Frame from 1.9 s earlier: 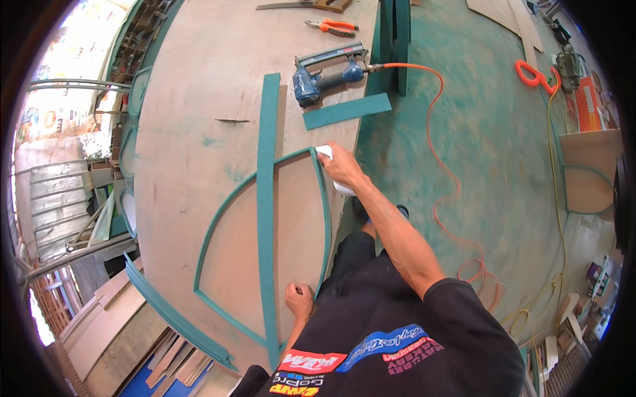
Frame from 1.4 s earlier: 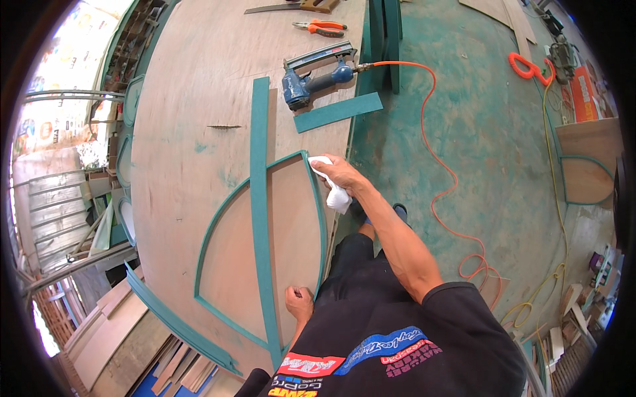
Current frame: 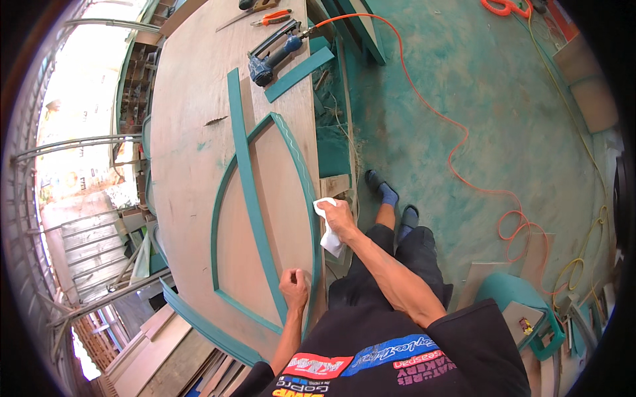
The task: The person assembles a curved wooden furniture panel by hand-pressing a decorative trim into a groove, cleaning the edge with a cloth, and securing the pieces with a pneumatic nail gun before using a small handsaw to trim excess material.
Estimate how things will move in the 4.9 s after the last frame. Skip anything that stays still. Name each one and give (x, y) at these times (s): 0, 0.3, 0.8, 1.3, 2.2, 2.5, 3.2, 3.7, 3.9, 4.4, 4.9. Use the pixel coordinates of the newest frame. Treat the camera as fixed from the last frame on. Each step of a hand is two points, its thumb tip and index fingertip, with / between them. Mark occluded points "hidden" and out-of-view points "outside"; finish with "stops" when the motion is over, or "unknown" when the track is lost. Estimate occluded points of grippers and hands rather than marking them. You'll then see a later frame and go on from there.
crumpled white cloth: (329, 228) (330, 255) (328, 293) (321, 325) (322, 358) (308, 349) (308, 343) (312, 337) (312, 336) (316, 329) (317, 317)
left hand: (297, 270)/(298, 273) (279, 290)/(265, 289) (260, 292)/(266, 290) (258, 296)/(241, 301) stops
right hand: (320, 202)/(318, 210) (321, 223)/(320, 232) (322, 258)/(317, 265) (316, 288)/(313, 291) (311, 337)/(316, 335) (313, 335)/(315, 330) (315, 326)/(317, 321) (318, 316)/(321, 312) (318, 312)/(321, 309) (322, 303)/(325, 299) (323, 288)/(325, 283)

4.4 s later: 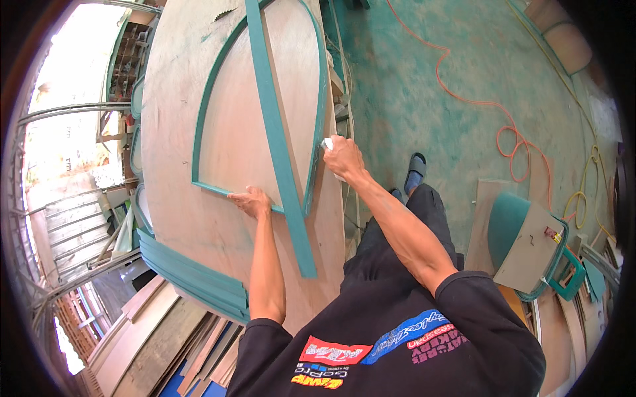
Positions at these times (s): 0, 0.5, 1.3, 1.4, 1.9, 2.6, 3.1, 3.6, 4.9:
crumpled white cloth: (328, 145) (328, 124) (289, 38) (249, 48) (232, 104) stops
long teal trim strip: (273, 129) (273, 129) (273, 129) (273, 129) (273, 129) (282, 96) (368, 80) (360, 91) (377, 129)
left hand: (248, 186)/(228, 196) (247, 188)/(228, 198) (253, 191)/(234, 197) (248, 201)/(229, 206) (256, 211)/(235, 212) (297, 121)/(277, 111) (443, 142)/(429, 142) (429, 141)/(420, 143) outside
right hand: (329, 148)/(332, 149) (328, 124)/(331, 125) (286, 38)/(289, 21) (247, 58)/(250, 38) (239, 109)/(225, 97) outside outside (290, 2)/(288, 0) (286, 0)/outside

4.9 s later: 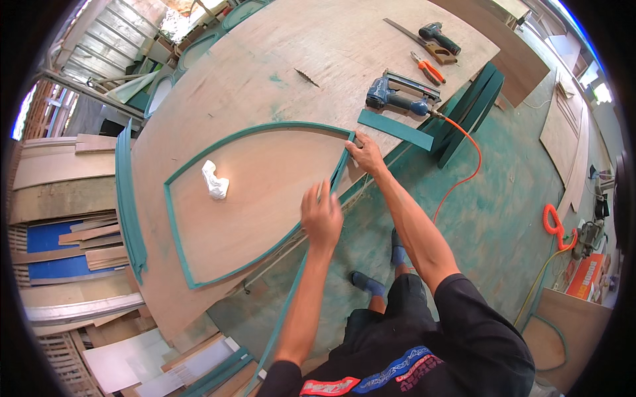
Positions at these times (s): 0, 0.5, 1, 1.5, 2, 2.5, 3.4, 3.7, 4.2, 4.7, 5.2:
long teal trim strip: (300, 273) (332, 208) (358, 170) (366, 151) (366, 154) (358, 160) (361, 164) (364, 163) (360, 172) (350, 187) (356, 168)
blue pneumatic nail gun: (400, 96) (400, 96) (400, 96) (400, 96) (400, 96) (400, 96) (400, 96) (400, 96) (400, 96) (400, 95) (396, 166)
left hand: (333, 194)/(325, 179) (338, 169)/(335, 158) (338, 169)/(335, 160) (339, 166)/(336, 157) (339, 165)/(336, 156) (339, 164)/(337, 156) (339, 164)/(337, 155) (339, 165)/(337, 155) (337, 163)/(337, 157) (344, 158)/(343, 153) (341, 160)/(341, 156)
right hand: (345, 142)/(352, 131) (342, 151)/(344, 140) (349, 150)/(345, 142) (348, 151)/(346, 143) (350, 148)/(346, 145) (350, 148)/(345, 146) (350, 147)/(347, 147) (350, 148)/(347, 147) (378, 113)/(378, 97) (400, 105)/(396, 82) (403, 156)/(395, 162)

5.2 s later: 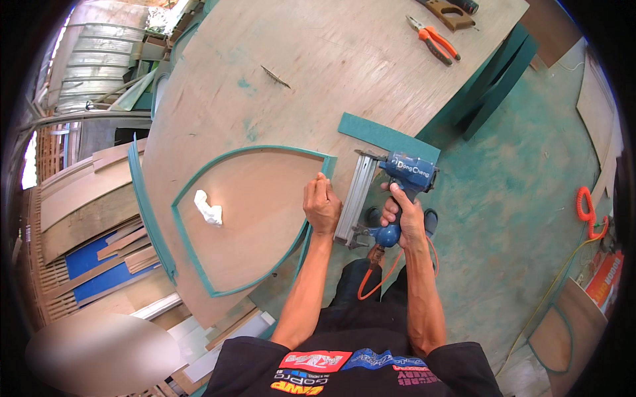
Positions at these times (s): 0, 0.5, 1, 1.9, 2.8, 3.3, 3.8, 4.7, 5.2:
long teal trim strip: (303, 253) (304, 249) (302, 254) (308, 239) (310, 237) (310, 235) (309, 236) (312, 225) (305, 230)
blue pneumatic nail gun: (388, 194) (370, 197) (363, 198) (366, 195) (364, 194) (364, 194) (364, 195) (379, 217) (364, 214)
left hand: (326, 181)/(325, 176) (328, 183)/(325, 179) (327, 184)/(324, 180) (324, 183)/(321, 181) (323, 183)/(320, 180) (323, 184)/(320, 181) (323, 184)/(320, 180) (318, 210)/(312, 194) (308, 230)/(302, 219)
right hand: (396, 183)/(387, 188) (388, 180)/(371, 190) (381, 181)/(364, 190) (365, 194)/(357, 196) (361, 193)/(353, 192) (361, 194)/(354, 194) (361, 193)/(354, 193) (385, 216)/(374, 216) (362, 210)/(357, 216)

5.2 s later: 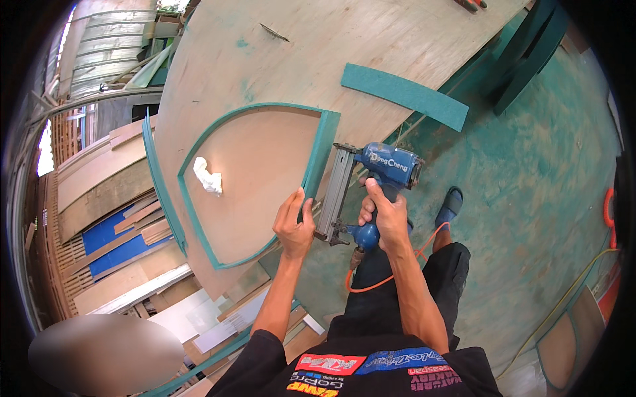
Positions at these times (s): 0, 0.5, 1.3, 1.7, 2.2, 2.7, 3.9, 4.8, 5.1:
long teal trim strip: (303, 203) (306, 207) (304, 208) (304, 207) (301, 217) (301, 210) (302, 205) (295, 210) (292, 212)
blue pneumatic nail gun: (370, 187) (367, 177) (369, 176) (370, 177) (363, 197) (359, 205) (356, 209) (352, 220) (350, 220)
left hand: (308, 203)/(299, 190) (314, 202)/(305, 187) (311, 204)/(300, 190) (311, 203)/(300, 189) (308, 217)/(295, 202) (303, 216)/(296, 205) (305, 214)/(298, 198) (291, 223)/(286, 212) (290, 221)/(285, 210)
right hand: (368, 181)/(363, 189) (370, 168)/(371, 174) (367, 168)/(369, 176) (366, 170)/(368, 181) (360, 192)/(356, 194) (357, 199)/(354, 200) (358, 203)/(353, 203) (350, 217)/(347, 214) (351, 215)/(351, 220)

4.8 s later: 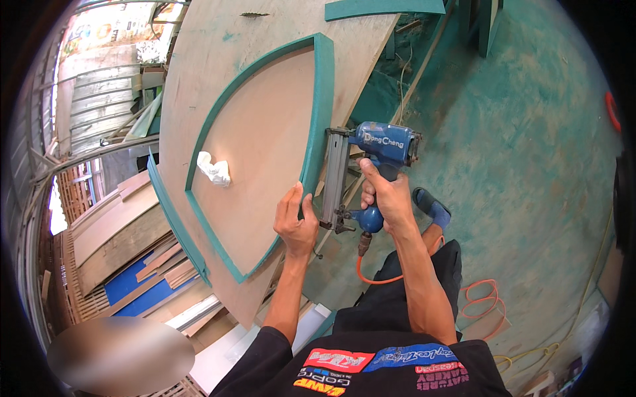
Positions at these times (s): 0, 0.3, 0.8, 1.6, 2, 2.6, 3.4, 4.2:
long teal trim strip: (308, 181) (306, 182) (307, 177) (294, 188) (297, 200) (298, 201) (297, 199) (288, 217)
blue pneumatic nail gun: (367, 168) (364, 165) (365, 167) (361, 219) (357, 208) (353, 210) (351, 230) (351, 259)
left hand: (307, 197)/(299, 183) (306, 193)/(298, 179) (307, 189)/(298, 174) (293, 201)/(284, 190) (295, 209)/(289, 200) (295, 211)/(289, 205) (294, 216)/(285, 205) (281, 239)/(273, 235)
right hand: (363, 161)/(360, 166) (364, 157)/(365, 168) (365, 159)/(361, 167) (364, 213)/(358, 215) (360, 203)/(354, 204) (354, 206)/(348, 204) (358, 223)/(349, 223) (356, 257)/(349, 256)

